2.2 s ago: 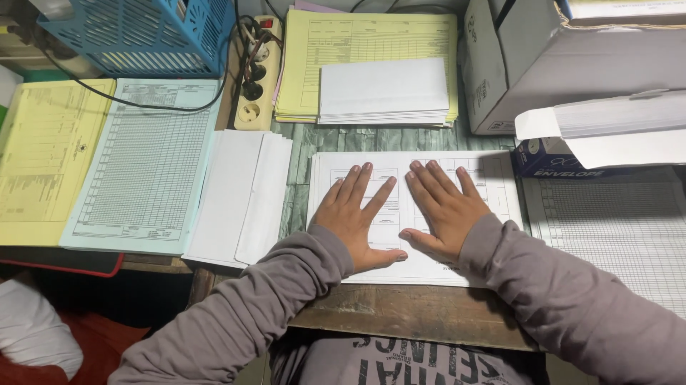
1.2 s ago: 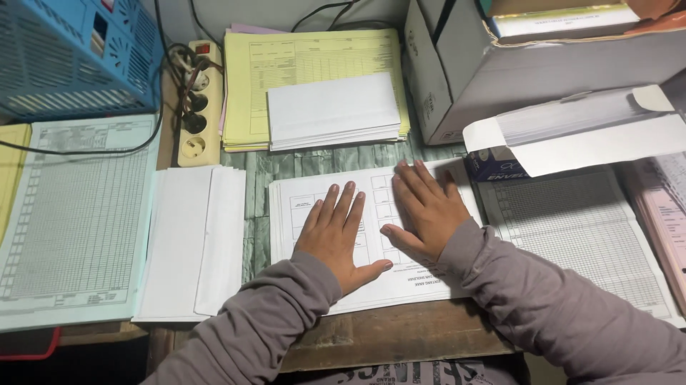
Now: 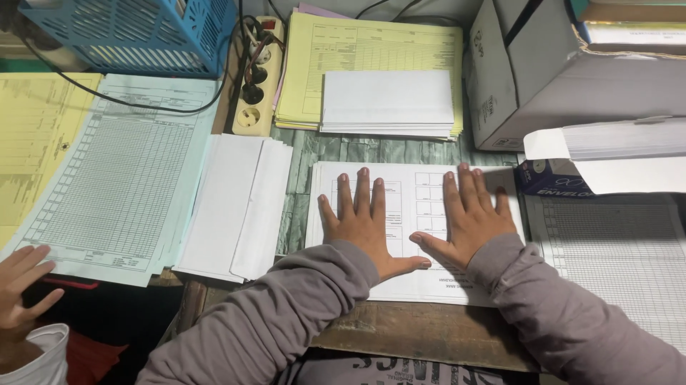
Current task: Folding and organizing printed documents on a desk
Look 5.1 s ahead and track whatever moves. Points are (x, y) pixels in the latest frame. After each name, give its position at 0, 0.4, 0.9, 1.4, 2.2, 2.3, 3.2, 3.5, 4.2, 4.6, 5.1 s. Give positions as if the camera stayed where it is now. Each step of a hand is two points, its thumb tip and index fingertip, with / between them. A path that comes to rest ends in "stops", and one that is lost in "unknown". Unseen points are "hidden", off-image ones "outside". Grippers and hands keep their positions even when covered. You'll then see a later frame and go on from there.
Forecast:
white envelope: (387, 97) (387, 97) (389, 98) (383, 106) (393, 160) (396, 156) (399, 149) (434, 112) (391, 161) (391, 154) (378, 112)
creased printed form with tables: hidden hidden hidden hidden hidden hidden (349, 127) (322, 142) (341, 134) (349, 82) (408, 173)
left hand: (426, 262)/(380, 184) (419, 265)/(393, 182) (430, 260)/(411, 176) (404, 200)/(383, 154) (378, 179)/(373, 163) (372, 175)/(364, 158) (375, 173)/(350, 148) (317, 152)/(318, 150) (370, 168)/(368, 159) (363, 163)/(353, 154) (349, 156)/(356, 164)
right hand: (412, 236)/(446, 176) (422, 210)/(432, 152) (439, 143)/(427, 129) (422, 150)/(417, 149) (411, 166)/(401, 142) (426, 159)/(412, 136) (407, 167)/(406, 154) (445, 126)/(435, 112) (409, 147)/(411, 152) (418, 147)/(415, 146) (445, 135)/(428, 132)

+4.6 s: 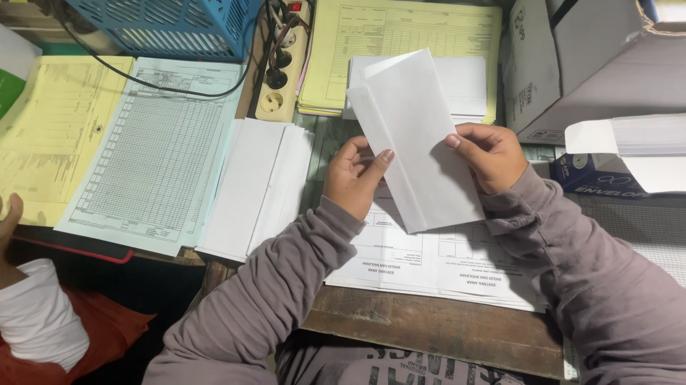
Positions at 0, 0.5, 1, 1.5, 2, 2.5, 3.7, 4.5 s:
white envelope: (418, 144) (412, 100) (210, 128) (256, 191) (253, 193) (257, 188) (249, 190) (249, 190)
creased printed form with tables: (377, 67) (435, 165) (423, 137) (420, 140) (416, 145) (414, 145) (434, 134) (435, 118)
left hand: (389, 153)/(378, 144) (375, 146)/(382, 154) (231, 195)/(154, 178) (255, 237)/(269, 221) (284, 223)/(270, 191) (281, 195)/(260, 172) (423, 165)/(410, 159) (351, 140)/(350, 166)
right hand: (448, 138)/(444, 137) (478, 126)/(459, 123) (463, 123)/(440, 122) (459, 131)/(435, 123) (460, 135)/(440, 125) (459, 138)/(439, 129) (431, 155)/(451, 137) (525, 138)/(507, 139)

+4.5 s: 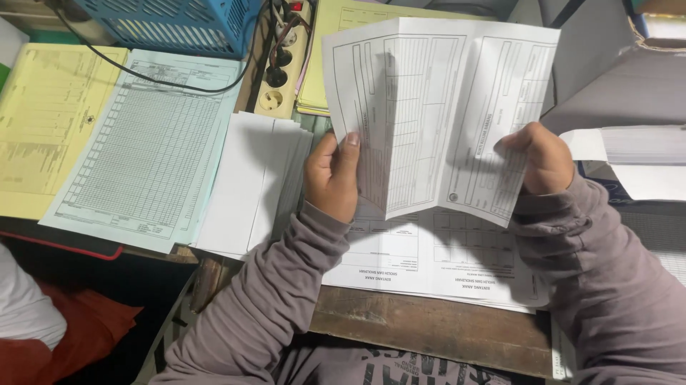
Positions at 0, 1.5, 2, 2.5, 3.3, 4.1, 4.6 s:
creased printed form with tables: (434, 120) (459, 111) (475, 105) (465, 196) (440, 225) stops
left hand: (353, 138)/(351, 164) (316, 125)/(321, 151) (298, 133)/(313, 158) (332, 178)/(291, 192) (378, 217)/(398, 175) (440, 262)/(439, 213) (429, 264)/(413, 186)
right hand: (519, 143)/(501, 143) (633, 71)/(634, 76) unknown

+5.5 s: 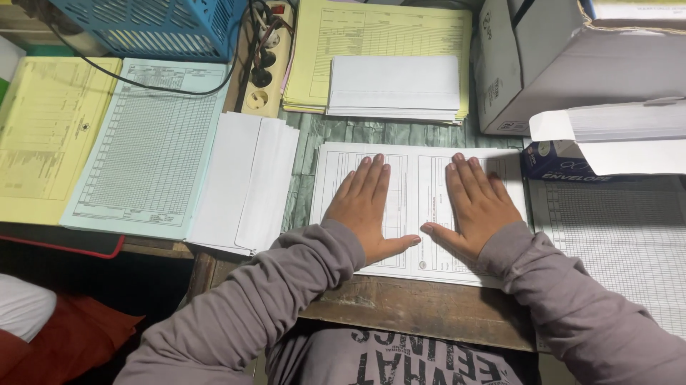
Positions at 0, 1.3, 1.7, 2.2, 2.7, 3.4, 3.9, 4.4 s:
creased printed form with tables: (420, 214) (422, 211) (414, 209) (391, 198) stops
white envelope: (394, 83) (394, 83) (394, 83) (394, 83) (388, 81) (363, 140) (388, 145) (391, 142)
left hand: (416, 240)/(388, 169) (412, 236)/(359, 170) (427, 264)/(418, 189) (425, 271)/(436, 202) (427, 250)/(428, 191) (354, 153)/(355, 140) (347, 179)/(341, 165) (348, 153)/(360, 141)
right hand: (423, 228)/(449, 169) (430, 237)/(457, 177) (429, 237)/(456, 177) (435, 225)/(452, 171) (425, 132)/(415, 99) (389, 169)/(388, 131) (414, 147)/(409, 127) (406, 152)/(401, 129)

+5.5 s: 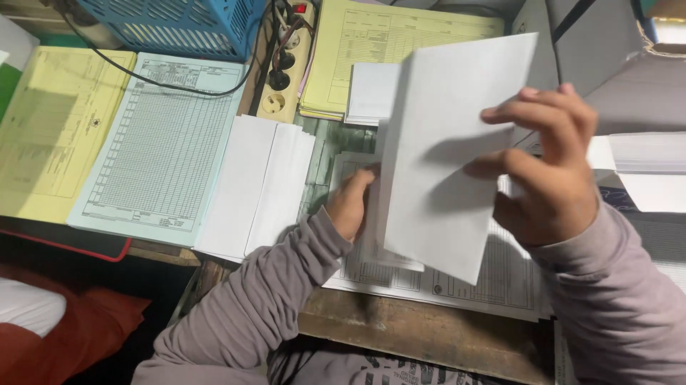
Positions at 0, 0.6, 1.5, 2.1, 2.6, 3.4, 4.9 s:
white envelope: (452, 155) (465, 188) (390, 188) (401, 186) (425, 225) (382, 159) (253, 189)
creased printed form with four panels: (377, 203) (401, 198) (409, 238) (420, 249) (480, 220) (468, 194) (454, 210)
left hand: (371, 167)/(414, 182) (379, 168)/(408, 175) (391, 219)/(412, 203) (374, 180)/(435, 194) (416, 239)/(427, 232) (374, 207)/(351, 153) (355, 260)/(352, 218)
right hand: (465, 171)/(482, 166) (502, 162)/(486, 191) (451, 171)/(456, 106) (463, 140)/(463, 128) (475, 136)/(463, 110) (495, 196)/(515, 142) (475, 205)/(471, 171)

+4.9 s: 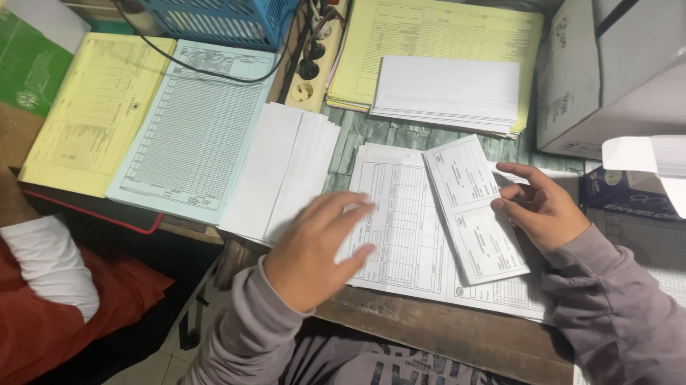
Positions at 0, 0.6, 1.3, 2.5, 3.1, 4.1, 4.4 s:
creased printed form with four panels: (476, 209) (481, 204) (482, 199) (464, 189) (454, 207) (453, 212) (452, 213)
left hand: (373, 248)/(373, 207) (470, 215)/(454, 173) (446, 196)/(443, 188) (385, 170)/(371, 117) (429, 205)/(421, 172) (407, 210)/(417, 155) (405, 190)/(420, 137)
right hand: (498, 204)/(496, 169) (494, 222)/(511, 189) (500, 228)/(493, 207) (529, 195)/(555, 145) (538, 231)/(501, 196) (502, 217)/(516, 173) (500, 221)/(512, 182)

